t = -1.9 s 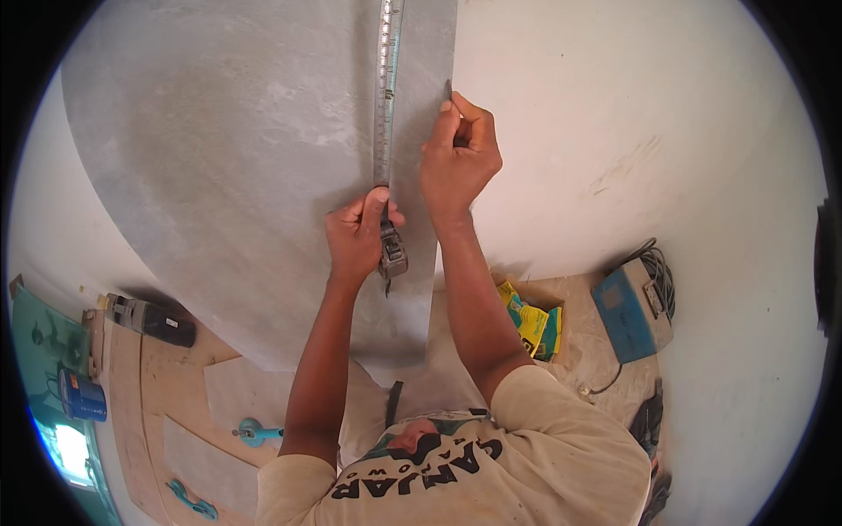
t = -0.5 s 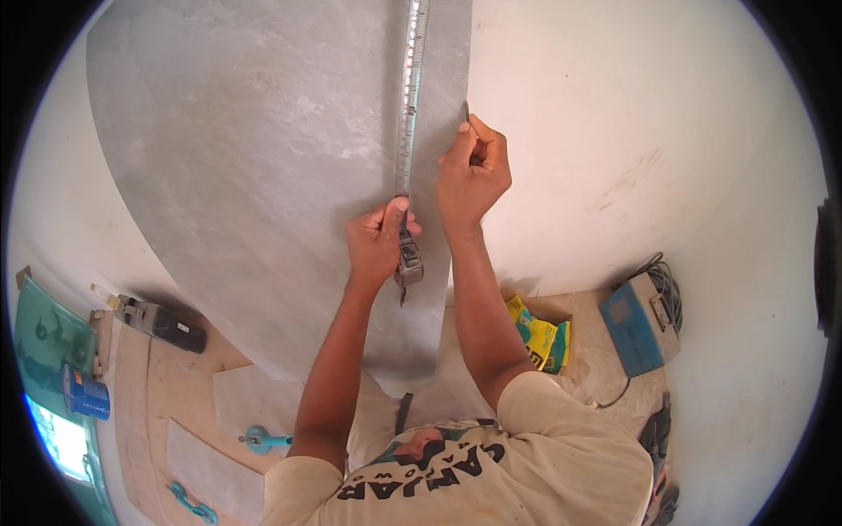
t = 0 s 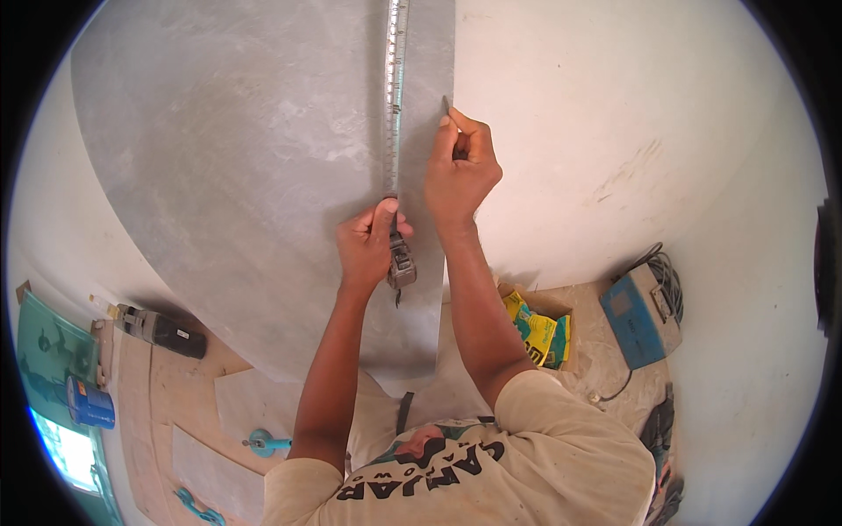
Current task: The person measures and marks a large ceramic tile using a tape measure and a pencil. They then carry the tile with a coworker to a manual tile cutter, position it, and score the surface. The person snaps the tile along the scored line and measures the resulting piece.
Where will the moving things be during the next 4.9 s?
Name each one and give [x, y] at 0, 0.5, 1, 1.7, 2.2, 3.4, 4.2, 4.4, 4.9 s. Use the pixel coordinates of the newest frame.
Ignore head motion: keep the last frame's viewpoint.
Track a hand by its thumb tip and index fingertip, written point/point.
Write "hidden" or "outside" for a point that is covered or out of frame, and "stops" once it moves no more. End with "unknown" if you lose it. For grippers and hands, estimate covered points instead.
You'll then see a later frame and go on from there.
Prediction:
tape measure: [401, 264] [399, 264] [401, 262] [401, 262] hidden [397, 264] [409, 257] [433, 245] [454, 236]
short pencil: [447, 107] [443, 108] [442, 108] [443, 108] [448, 107] [444, 108] [487, 192] [501, 214] [525, 223]
right hand: [450, 122]/[451, 117] [449, 125]/[448, 121] [446, 123]/[446, 119] [447, 121]/[446, 117] [450, 122]/[449, 118] [445, 123]/[446, 119] [490, 204]/[488, 200] [503, 222]/[500, 220] [529, 234]/[526, 232]

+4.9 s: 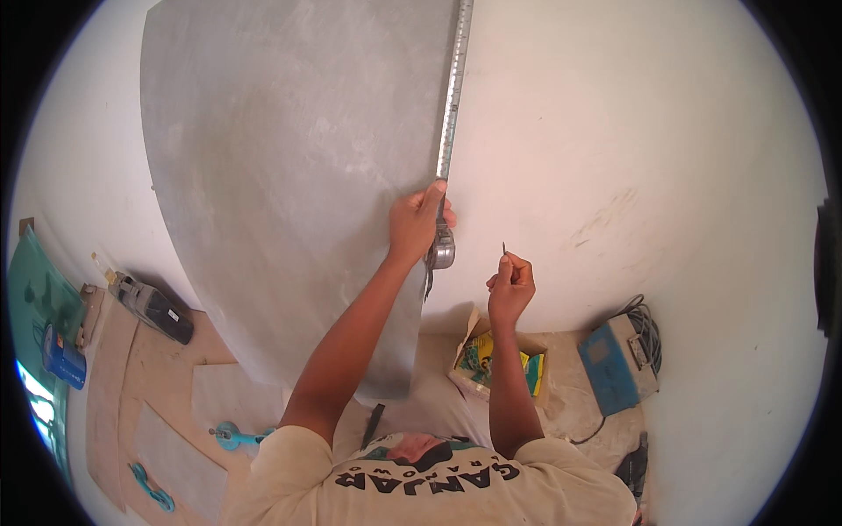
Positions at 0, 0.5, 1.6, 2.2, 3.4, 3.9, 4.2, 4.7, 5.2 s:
tape measure: [442, 247] [443, 245] [441, 245] [396, 248] stops
short pencil: [504, 250] [502, 261] [501, 260] [455, 146] [447, 144] stops
left hand: [445, 183]/[446, 210] [447, 179]/[449, 209] [447, 179]/[449, 204] [399, 185]/[403, 209] [401, 189]/[405, 215] stops
right hand: [506, 258]/[504, 258] [504, 268]/[502, 268] [502, 267]/[501, 268] [459, 156]/[458, 157] [450, 155]/[449, 158] stops

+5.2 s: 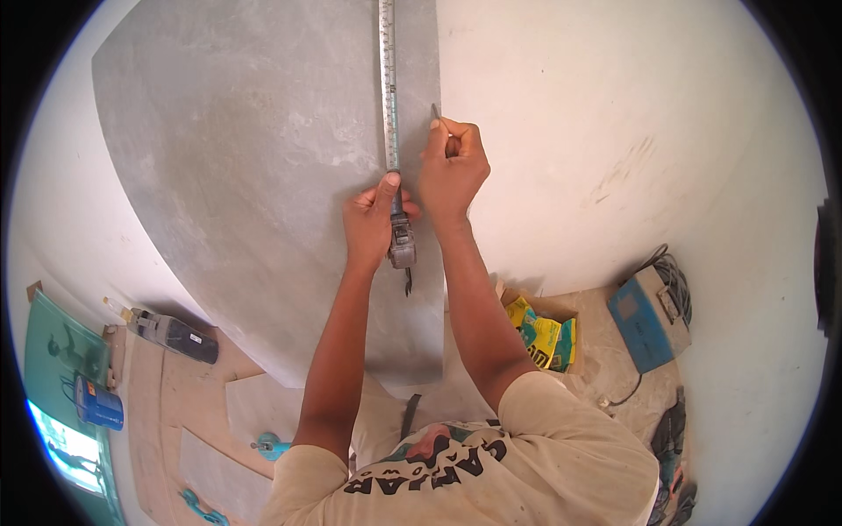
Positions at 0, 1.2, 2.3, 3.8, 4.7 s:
tape measure: [403, 245] [425, 240] [453, 226] [416, 237] [405, 244]
short pencil: [435, 113] [471, 185] [514, 211] [458, 123] [434, 109]
left hand: [396, 173]/[405, 200] [414, 167]/[424, 195] [446, 152]/[452, 183] [407, 165]/[417, 190] [397, 175]/[407, 200]
right hand: [439, 126]/[438, 131] [474, 194]/[474, 194] [518, 222]/[514, 224] [462, 136]/[463, 141] [439, 121]/[439, 128]

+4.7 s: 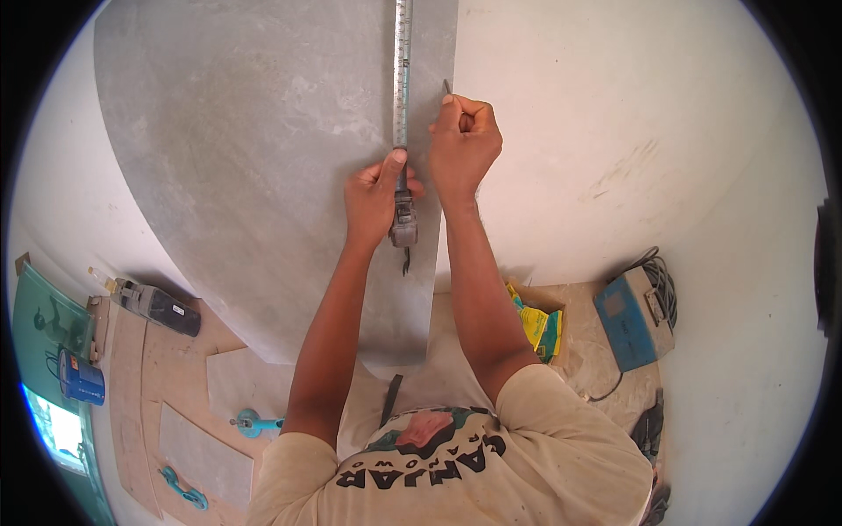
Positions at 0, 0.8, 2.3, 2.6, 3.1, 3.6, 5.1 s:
tape measure: [404, 222] [405, 223] outside outside outside outside hidden
short pencil: [447, 88] [473, 98] [288, 159] [281, 153] [313, 148] [256, 263] [226, 367]
left hand: [402, 150]/[410, 178] [402, 151]/[410, 176] [327, 495]/[372, 506] outside/[409, 512] outside outside outside
right hand: [452, 100]/[450, 107] [476, 110]/[471, 113] [311, 151]/[316, 157] [295, 140]/[305, 151] [333, 132]/[332, 142] [272, 234]/[274, 234] [244, 340]/[242, 322]

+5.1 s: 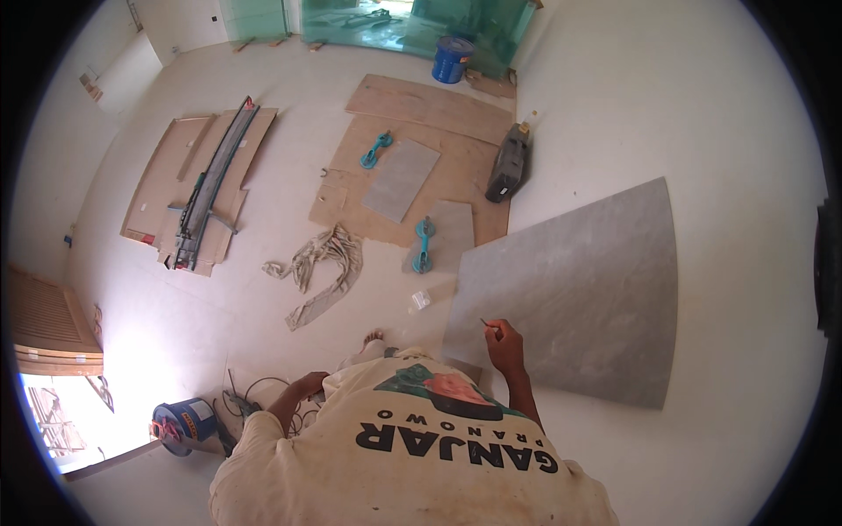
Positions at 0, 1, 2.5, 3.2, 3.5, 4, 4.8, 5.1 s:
short pencil: [484, 322] [479, 323] [468, 341] [472, 335] [474, 334] [474, 328] hidden hidden
left hand: [332, 379]/[337, 381] [329, 351]/[332, 364] [325, 340]/[332, 344] [334, 349]/[330, 346] [337, 341]/[336, 342] [333, 337]/[341, 335] [339, 348]/[338, 339] [325, 358]/[321, 351]
right hand: [488, 330]/[491, 326] [484, 330]/[487, 328] [471, 346]/[474, 344] [476, 339]/[478, 339] [477, 339]/[480, 338] [478, 333]/[481, 331] [627, 296]/[634, 295] [667, 300]/[672, 301]

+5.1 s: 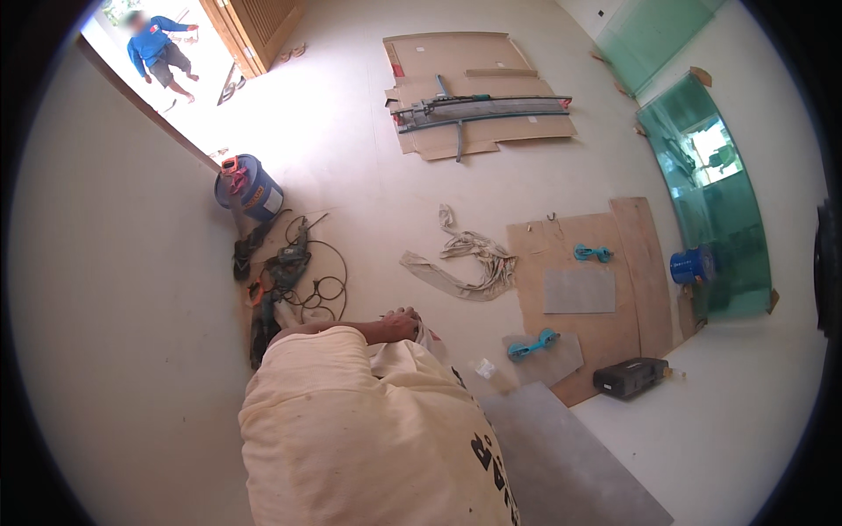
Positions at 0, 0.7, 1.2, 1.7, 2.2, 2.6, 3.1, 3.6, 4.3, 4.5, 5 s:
large gray ceramic tile: [555, 464] [555, 464] [555, 464] [555, 464] [555, 464] [557, 514] [554, 513] [556, 501] [559, 488] [560, 482] [566, 457]
left hand: [416, 337]/[419, 327] [413, 328]/[417, 325] [423, 330]/[424, 323] [448, 365]/[453, 353] [503, 524]/[479, 515] [495, 523]/outside [496, 520]/outside [495, 510]/[483, 521] [497, 493]/[482, 502] [494, 489]/[478, 497] [498, 474]/[487, 475]
right hand: outside outside outside outside outside outside outside outside [675, 479]/[669, 474] [678, 468]/[671, 462] [699, 428]/[696, 419]

